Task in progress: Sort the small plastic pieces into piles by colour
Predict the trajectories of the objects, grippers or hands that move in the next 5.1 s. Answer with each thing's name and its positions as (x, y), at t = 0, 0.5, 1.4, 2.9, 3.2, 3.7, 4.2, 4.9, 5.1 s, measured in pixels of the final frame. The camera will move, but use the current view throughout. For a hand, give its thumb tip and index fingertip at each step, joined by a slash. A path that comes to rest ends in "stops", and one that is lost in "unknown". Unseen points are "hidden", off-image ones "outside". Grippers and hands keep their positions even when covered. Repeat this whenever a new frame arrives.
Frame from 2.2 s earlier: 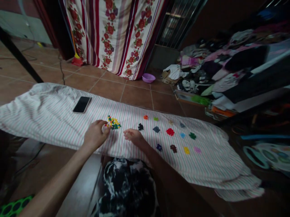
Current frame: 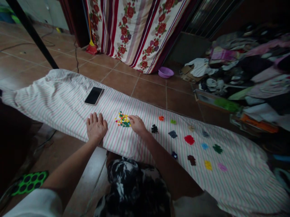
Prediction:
small light green plastic piece: hidden hidden hidden (148, 124) (175, 122) (176, 120) (174, 119) hidden hidden
right hand: (131, 121)/(127, 117) (126, 119)/(123, 118) (123, 118)/(123, 119) (150, 128)/(146, 126) (177, 125)/(174, 122) (179, 121)/(175, 119) (177, 121)/(171, 119) (172, 120)/(165, 118) (154, 121)/(148, 119)

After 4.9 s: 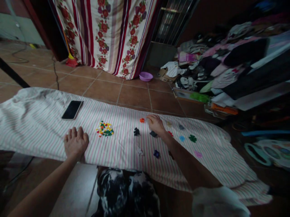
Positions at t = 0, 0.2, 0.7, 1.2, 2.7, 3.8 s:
small dark green plastic piece: hidden hidden hidden hidden (116, 128) (158, 133)
right hand: (149, 120)/(144, 119) (133, 124)/(127, 123) (112, 125)/(108, 124) (103, 121)/(101, 122) (115, 129)/(114, 127) (158, 135)/(157, 131)

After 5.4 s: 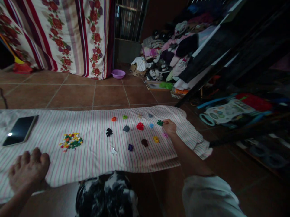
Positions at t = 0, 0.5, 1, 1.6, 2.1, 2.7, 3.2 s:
right hand: (165, 123)/(163, 123) (163, 122)/(161, 122) (149, 120)/(147, 119) (87, 139)/(82, 141) (70, 136)/(66, 138) (68, 135)/(65, 137) (68, 129)/(65, 129)

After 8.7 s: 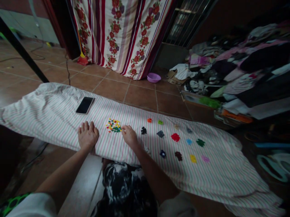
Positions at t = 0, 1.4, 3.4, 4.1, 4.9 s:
small dark green plastic piece: (121, 129) (123, 129) (206, 146) hidden hidden
right hand: (123, 131)/(121, 129) (124, 131)/(123, 129) (205, 148)/(206, 147) (197, 137)/(196, 135) (126, 134)/(122, 129)

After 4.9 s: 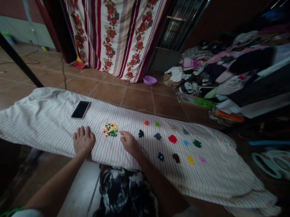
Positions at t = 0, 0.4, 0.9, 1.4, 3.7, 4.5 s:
small white plastic piece: hidden hidden (115, 127) (118, 126) (122, 135) (157, 138)
right hand: (123, 138)/(118, 133) (118, 130)/(114, 127) (116, 130)/(115, 128) (117, 128)/(118, 126) (121, 138)/(121, 137) (157, 142)/(155, 139)

